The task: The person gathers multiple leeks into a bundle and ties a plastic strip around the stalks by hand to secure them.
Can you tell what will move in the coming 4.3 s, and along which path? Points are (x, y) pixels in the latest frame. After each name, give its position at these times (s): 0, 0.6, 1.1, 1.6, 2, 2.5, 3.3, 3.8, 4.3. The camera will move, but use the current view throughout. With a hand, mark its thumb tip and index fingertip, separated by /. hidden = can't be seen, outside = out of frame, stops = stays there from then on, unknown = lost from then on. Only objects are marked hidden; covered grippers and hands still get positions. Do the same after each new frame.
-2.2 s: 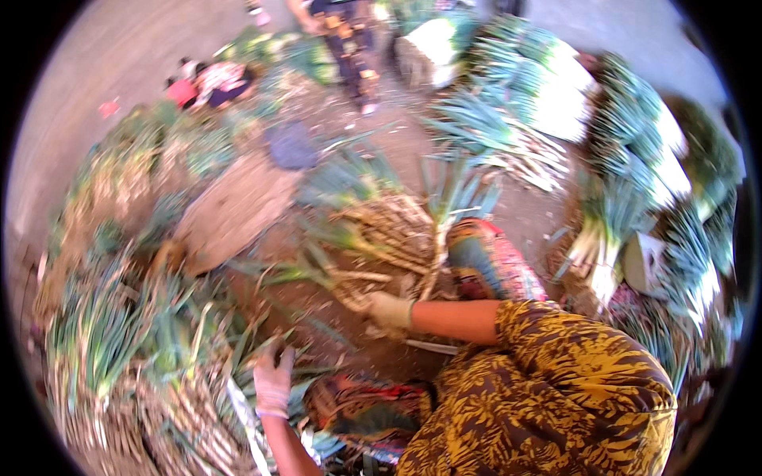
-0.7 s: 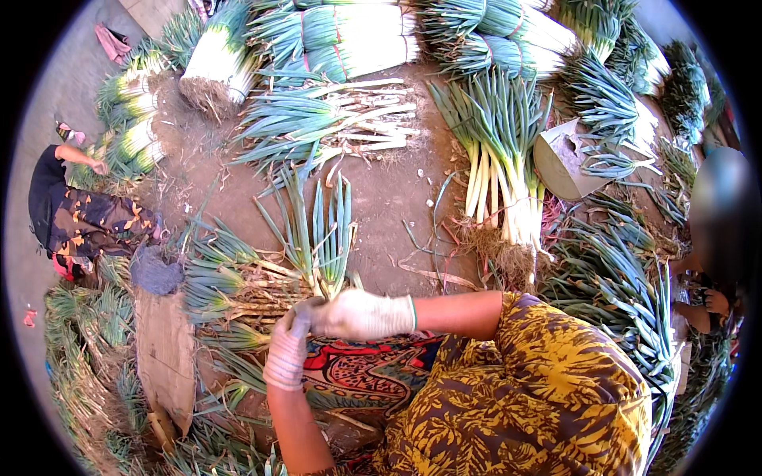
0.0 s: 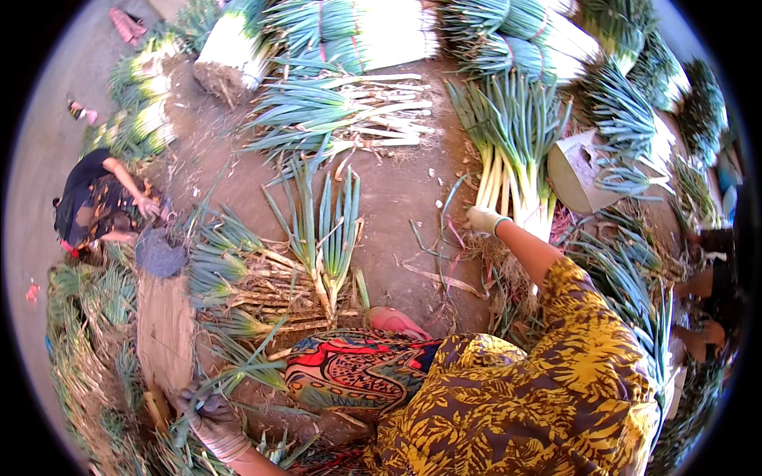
pink plastic strip: hidden (271, 435) (175, 433) (237, 443) outside outside outside stops
thin green strip: (232, 376) outside outside outside outside outside outside outside outside
left hand: (178, 398)/(184, 392) outside/(244, 457) outside outside outside unknown
right hand: (463, 229)/(463, 224) (274, 462)/(272, 458) (114, 413)/(113, 402) (171, 286)/(170, 278) (186, 381)/(189, 379) outside outside outside outside

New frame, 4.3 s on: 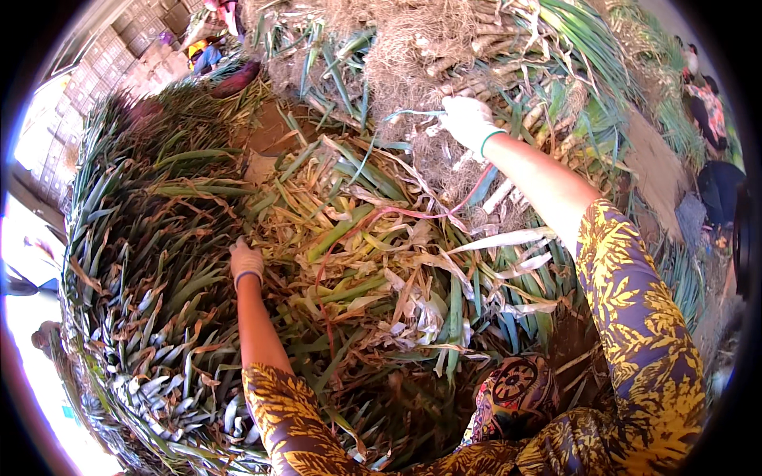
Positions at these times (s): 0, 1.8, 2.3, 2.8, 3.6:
small bunch of leeks: (623, 307) (623, 307) (576, 303) (645, 269) (617, 266)
left hand: (255, 247)/(240, 239) (654, 289)/(648, 276) (552, 356)/(543, 341) (645, 304)/(641, 300) (605, 309)/(603, 307)
right hand: (445, 115)/(449, 113) (654, 323)/(653, 317) (537, 354)/(534, 344) (654, 311)/(653, 316) (619, 376)/(621, 370)

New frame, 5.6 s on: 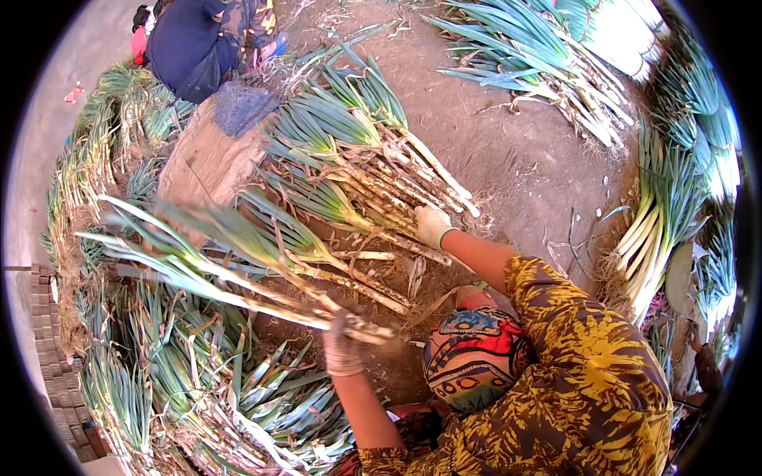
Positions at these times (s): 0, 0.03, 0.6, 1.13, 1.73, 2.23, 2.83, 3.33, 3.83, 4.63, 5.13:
small bunch of leeks: (238, 286) (252, 290) (267, 304) (312, 283) (243, 339) (293, 310) (313, 300) (305, 296) (305, 288) (321, 283) (315, 294)
left hand: (344, 312)/(342, 304) (353, 315)/(351, 306) (337, 321)/(332, 310) (353, 308)/(369, 301) (268, 380)/(257, 346) (318, 328)/(316, 312) (354, 317)/(353, 305) (344, 323)/(350, 315) (340, 318)/(346, 314) (354, 319)/(368, 295) (356, 326)/(367, 317)
right hand: (417, 230)/(418, 214) (415, 232)/(415, 217) (417, 246)/(414, 234) (382, 287)/(378, 278) (448, 264)/(452, 257) (433, 260)/(409, 226) (388, 285)/(375, 275) (395, 240)/(390, 222) (392, 268)/(386, 252) (378, 322)/(384, 317) (381, 318)/(388, 322)

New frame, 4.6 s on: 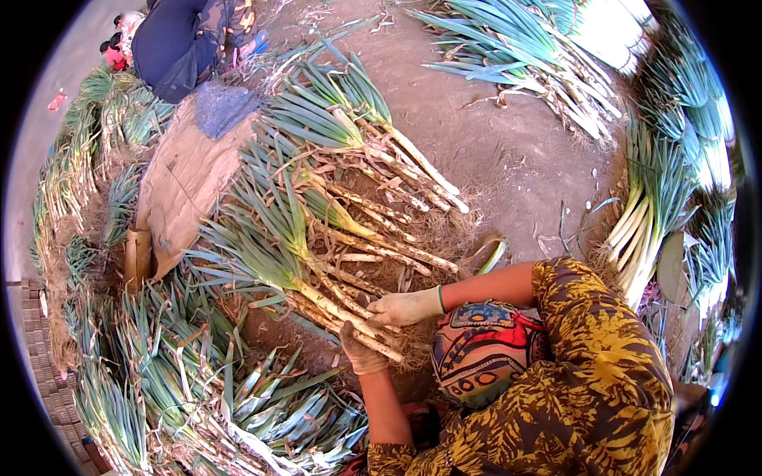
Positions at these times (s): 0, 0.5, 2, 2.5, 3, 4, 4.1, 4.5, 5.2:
small bunch of leeks: (310, 286) (269, 349) outside outside outside hidden hidden hidden hidden
single leek with roots: hidden hidden hidden hidden hidden (293, 275) (293, 275) (284, 284) (283, 302)
left hand: (346, 322)/(358, 297) (348, 330)/(360, 320) outside outside/(338, 472) outside (395, 314)/(392, 305) (399, 306)/(397, 300) (321, 288)/(327, 284) (318, 314)/(323, 316)
right hand: (370, 325)/(377, 318) (374, 320)/(380, 324) (340, 389)/(335, 366) (346, 389)/(344, 372) (328, 393)/(316, 376) (397, 215)/(392, 198) (391, 220)/(387, 206) (379, 275)/(372, 271) (404, 240)/(404, 208)

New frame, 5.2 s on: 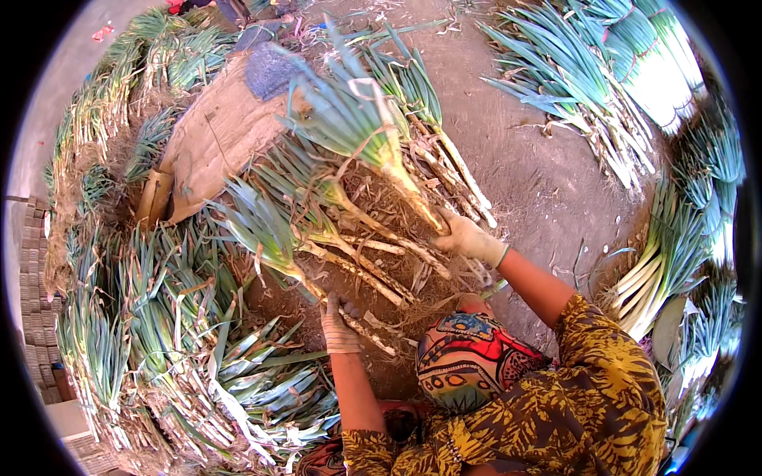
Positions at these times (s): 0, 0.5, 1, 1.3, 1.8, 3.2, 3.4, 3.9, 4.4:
single leek with roots: (298, 274) (311, 271) (312, 273) (318, 273) (325, 273) (146, 423) outside outside hidden
left hand: (329, 293)/(334, 295) (345, 289)/(349, 290) (344, 289)/(352, 294) (350, 288)/(356, 289) (354, 297)/(346, 296) (222, 467)/(227, 459) outside outside (257, 469)/(246, 467)
right hand: (430, 239)/(436, 210) (421, 237)/(419, 220) (439, 212)/(439, 197) (449, 189)/(454, 171) (464, 176)/(470, 163) (471, 201)/(472, 195) (460, 229)/(462, 227) (469, 246)/(469, 244) (472, 238)/(471, 236)

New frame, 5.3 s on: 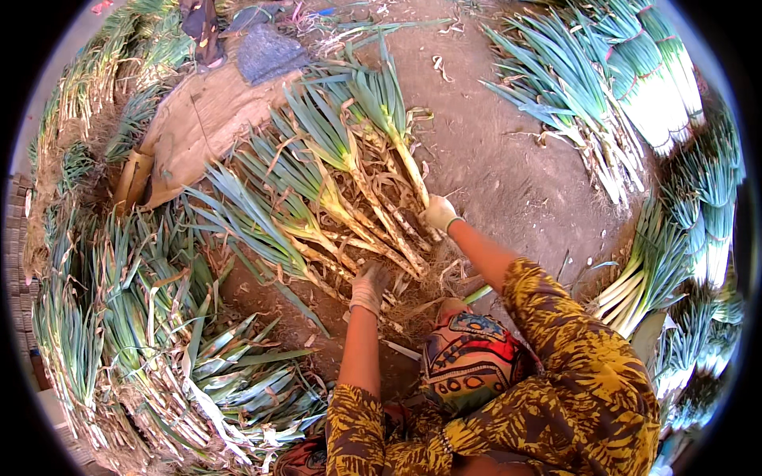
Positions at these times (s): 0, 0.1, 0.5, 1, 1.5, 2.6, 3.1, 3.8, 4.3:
large bunch of leeks: (360, 184) (360, 184) (355, 190) (348, 190) (377, 190) (384, 177) (377, 179) (370, 162) (525, 64)
left hand: (374, 266)/(371, 264) (373, 261)/(369, 259) (356, 241)/(364, 242) (376, 243)/(358, 253) (389, 255)/(384, 267) (401, 252)/(419, 253) (374, 246)/(378, 249) (378, 226)/(384, 219) (578, 169)/(571, 162)
right hand: (416, 217)/(428, 206) (415, 222)/(427, 214) (399, 259)/(395, 249) (383, 268)/(378, 258) (428, 264)/(421, 261) (417, 261)/(412, 263) (416, 244)/(413, 245) (386, 245)/(388, 211) (601, 200)/(584, 150)

